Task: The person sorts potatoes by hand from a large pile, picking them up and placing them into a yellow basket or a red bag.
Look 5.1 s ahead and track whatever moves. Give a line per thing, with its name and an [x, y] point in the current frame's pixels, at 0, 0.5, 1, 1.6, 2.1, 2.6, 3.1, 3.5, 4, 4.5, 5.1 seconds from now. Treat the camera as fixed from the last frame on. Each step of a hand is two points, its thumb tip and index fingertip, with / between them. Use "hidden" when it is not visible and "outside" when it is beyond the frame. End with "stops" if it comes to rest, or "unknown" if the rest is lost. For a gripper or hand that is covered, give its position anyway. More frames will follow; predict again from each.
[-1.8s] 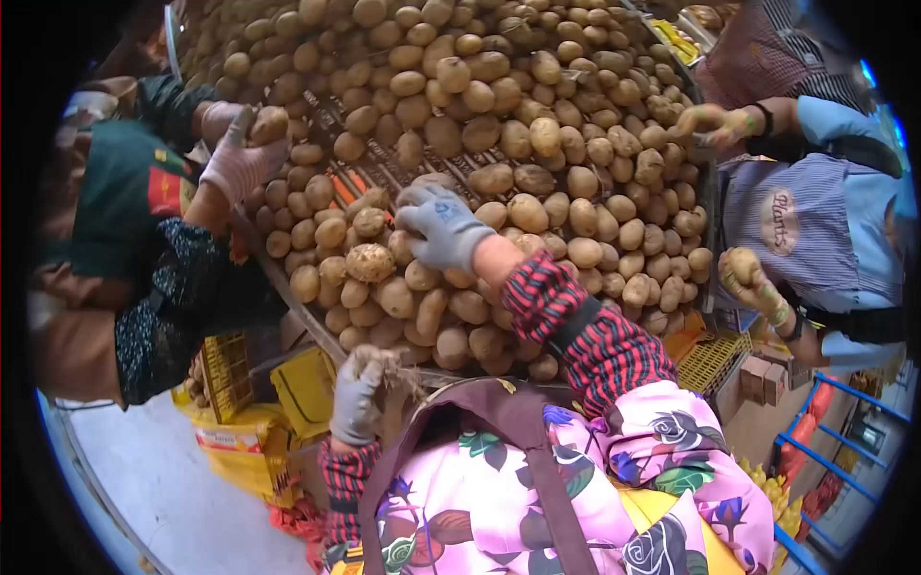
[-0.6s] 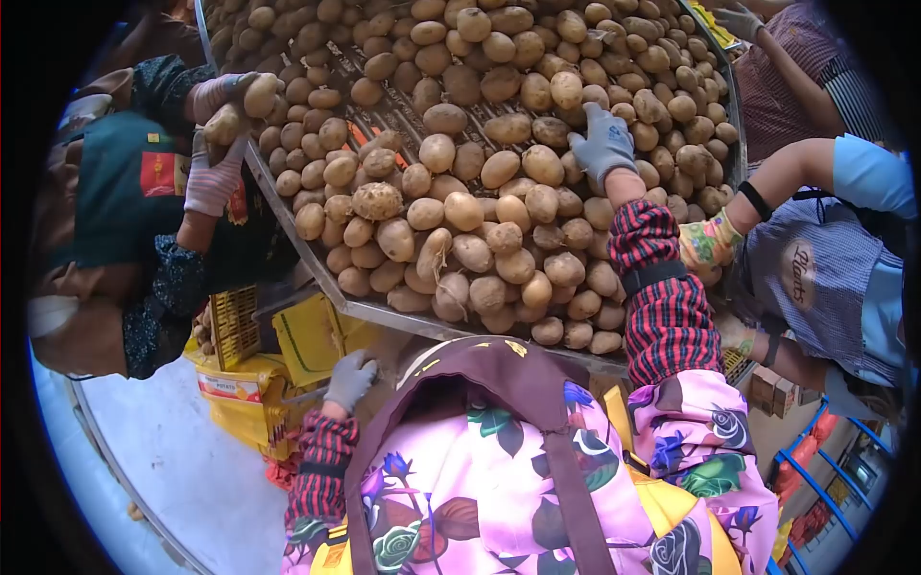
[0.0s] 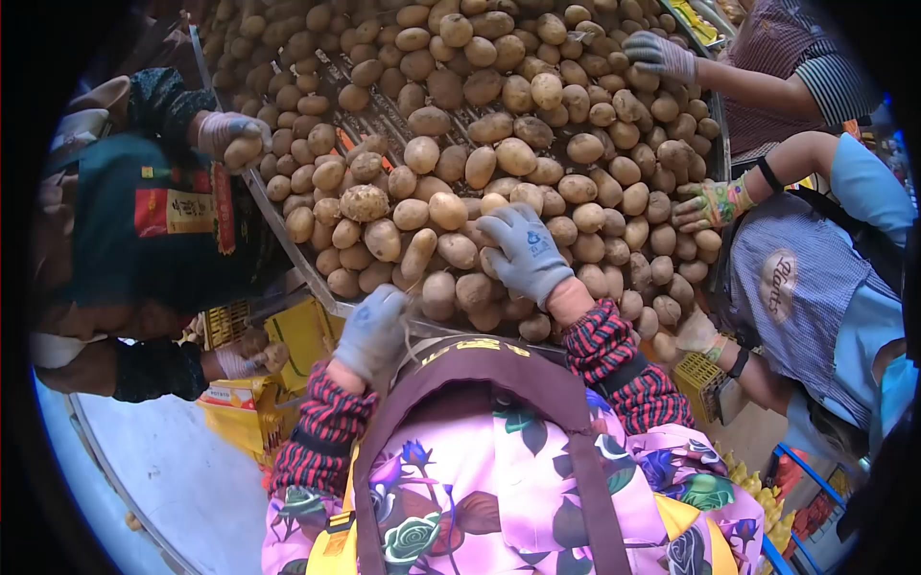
dry root debris: hidden hidden hidden [638, 214] [559, 352] hidden hidden hidden hidden hidden hidden
handful of potatoes: hidden [441, 267] [455, 214] [395, 271] [400, 294] [441, 296] [477, 269] [408, 296] [396, 261] [422, 245] [352, 263]
left hand: [405, 315]/[406, 305] [428, 246]/[448, 233] [451, 175]/[462, 193] [388, 227]/[397, 249] [403, 252]/[412, 270] [443, 302]/[461, 264] [491, 280]/[498, 257] [384, 259]/[436, 268] [369, 221]/[427, 230] [395, 206]/[447, 215] [307, 233]/[376, 221]
right hand: [489, 251]/[481, 222] [490, 217]/[490, 178] [558, 139]/[563, 116] [629, 223]/[627, 198] [552, 363]/[560, 354] [524, 232]/[554, 199] [498, 344]/[506, 329] [553, 312]/[558, 301] [537, 251]/[548, 226] [551, 264]/[568, 241] [438, 176]/[446, 167]

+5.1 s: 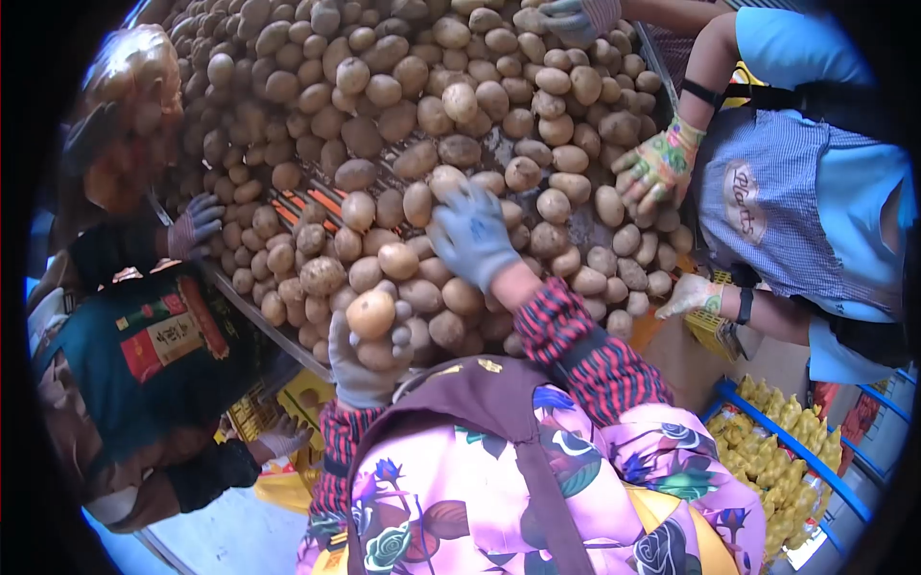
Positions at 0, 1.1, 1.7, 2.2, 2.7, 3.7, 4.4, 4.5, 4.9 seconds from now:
handful of potatoes: [374, 329] [418, 235] [412, 245] [419, 308] [637, 431] hidden hidden hidden hidden
potato: hidden hidden hidden [529, 240] [623, 442] hidden hidden hidden hidden
handful of potatoes: hidden hidden hidden hidden hidden hidden [448, 102] [448, 100] [412, 143]
left hand: [328, 311]/[386, 287] [372, 209]/[435, 191] [357, 223]/[433, 199] [372, 278]/[438, 259] [658, 420]/[647, 432] [400, 302]/[401, 286] [436, 152]/[431, 116] [454, 144]/[454, 109] [397, 130]/[424, 121]
right hand: [434, 232]/[440, 221] [517, 147]/[512, 115] [555, 103]/[543, 71] [510, 279]/[500, 229] [609, 442]/[615, 425] [428, 313]/[416, 263] [455, 186]/[459, 148] [467, 199]/[463, 162] [456, 100]/[462, 67]

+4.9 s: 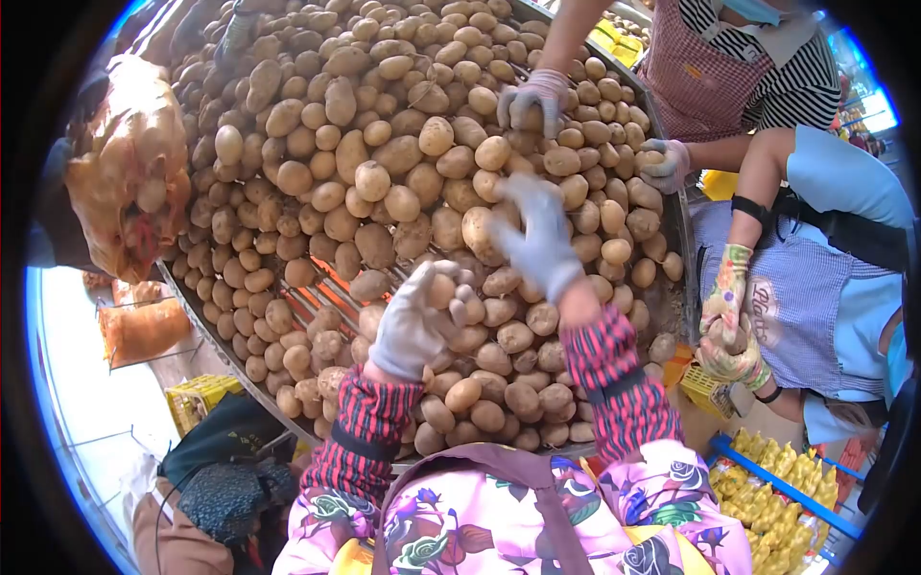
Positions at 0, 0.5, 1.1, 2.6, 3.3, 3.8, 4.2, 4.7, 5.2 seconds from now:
handful of potatoes: [440, 290] [497, 148] [452, 313] [375, 328] [583, 487] [625, 549] hidden hidden hidden
potato: hidden hidden hidden [458, 223] [595, 493] hidden hidden hidden hidden
handful of potatoes: hidden hidden hidden hidden hidden hidden hidden [469, 404] [450, 378]
left hand: [422, 263]/[453, 256] [493, 185]/[503, 164] [409, 277]/[448, 280] [332, 312]/[378, 279] [568, 446]/[607, 462] [615, 537]/[608, 540] [505, 454]/[524, 443] [429, 419]/[458, 396] [435, 344]/[461, 344]
right hand: [488, 227]/[501, 188] [522, 243]/[528, 222] [493, 198]/[504, 168] [444, 249]/[448, 212] [611, 467]/[606, 447] [607, 532]/[607, 519] [580, 439]/[578, 424] [561, 291]/[568, 266] [515, 272]/[526, 235]

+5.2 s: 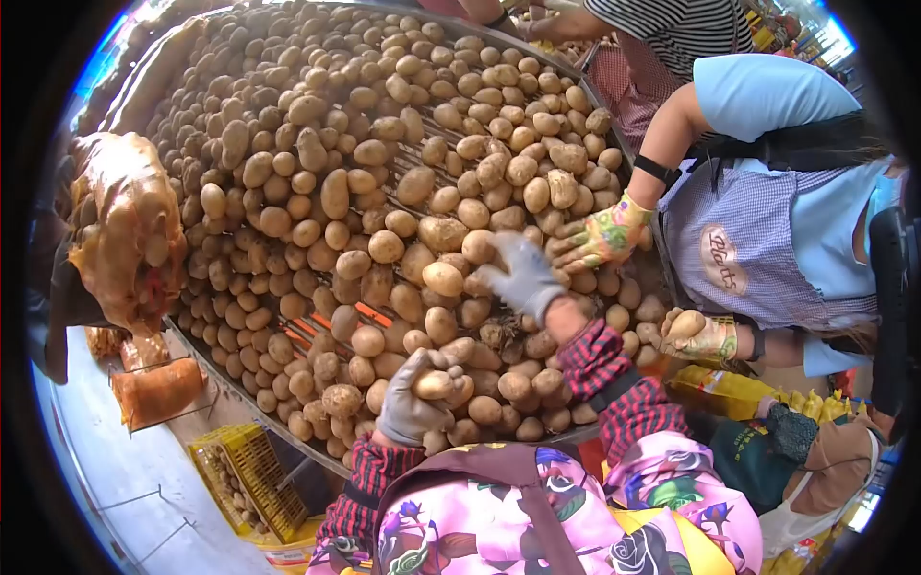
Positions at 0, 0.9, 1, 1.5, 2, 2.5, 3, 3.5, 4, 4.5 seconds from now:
handful of potatoes: [435, 384] [382, 338] [371, 328] [379, 324] [373, 311] [382, 308] [382, 323] [349, 274] [360, 259] [358, 251]
potato: hidden hidden hidden hidden hidden hidden hidden [445, 177] [436, 194] [411, 226]
left hand: [415, 354]/[440, 350] [344, 316]/[393, 300] [334, 308]/[381, 285] [331, 313]/[371, 287] [327, 293]/[368, 261] [339, 290]/[379, 260] [336, 307]/[377, 279] [305, 259]/[349, 234] [316, 244]/[357, 221] [311, 240]/[345, 220]
right hand: [482, 273]/[487, 237] [458, 202]/[460, 183] [428, 240]/[424, 218] [453, 179]/[427, 142] [454, 120]/[477, 91] [452, 150]/[465, 112] [416, 177]/[415, 140] [414, 184]/[400, 155] [398, 192]/[386, 176] [372, 229]/[365, 188]

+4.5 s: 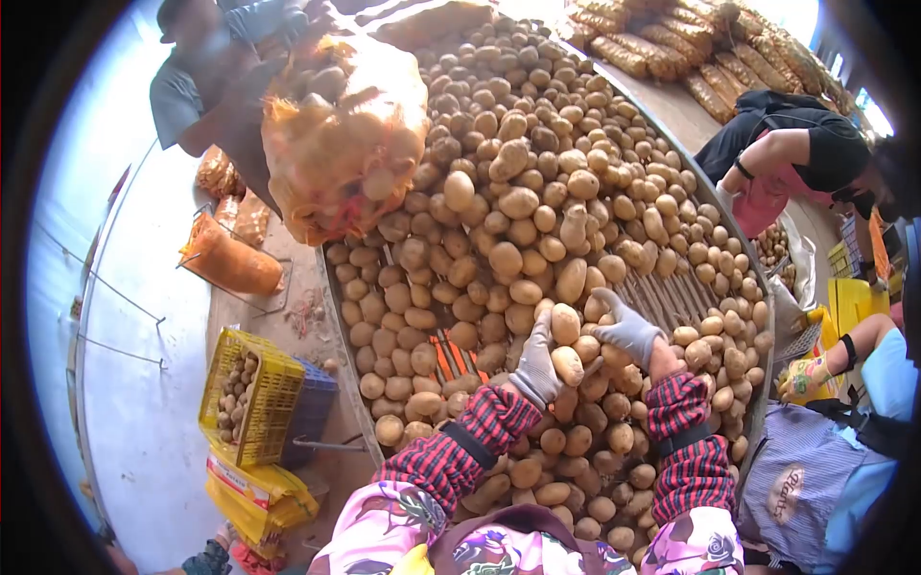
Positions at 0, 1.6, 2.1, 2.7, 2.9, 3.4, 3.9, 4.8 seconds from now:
handful of potatoes: [571, 344] outside hidden hidden hidden hidden hidden hidden
handful of potatoes: hidden hidden hidden hidden hidden hidden [578, 445] [621, 466]
left hand: [543, 307]/[578, 312] outside [539, 547]/[550, 550] [570, 494]/[582, 490] [595, 488]/[601, 482] [599, 492]/[614, 467] [573, 458]/[575, 442] [632, 440]/[641, 437]
right hand: [587, 331]/[595, 290] outside [574, 532]/[585, 519] [593, 513]/[600, 493] [614, 485]/[633, 467] [642, 447]/[654, 428] [659, 432]/[673, 415] [658, 439]/[661, 424]

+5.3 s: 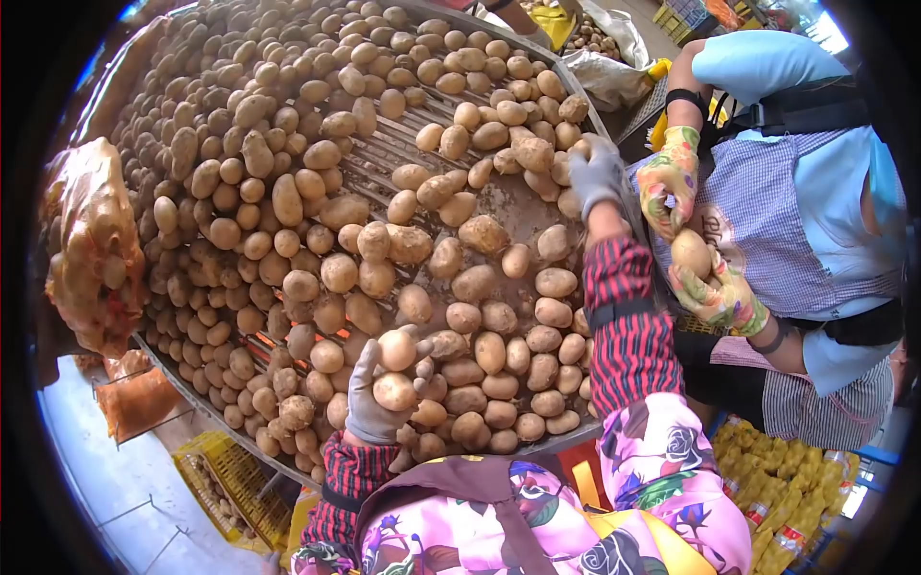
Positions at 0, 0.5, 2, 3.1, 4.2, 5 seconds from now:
handful of potatoes: [396, 369] [415, 356] [366, 331] [320, 378] [288, 420] [570, 463]
potato: hidden hidden hidden [393, 196] [352, 310] [583, 465]
left hand: [365, 340]/[411, 328] [383, 323]/[430, 316] [316, 330]/[356, 294] [274, 380]/[302, 347] [247, 408]/[269, 383] [579, 449]/[592, 455]
right hand: [569, 147]/[584, 136] [549, 216]/[543, 217] [391, 358]/[375, 308] [384, 219]/[395, 191] [316, 300]/[325, 292] [596, 460]/[589, 443]

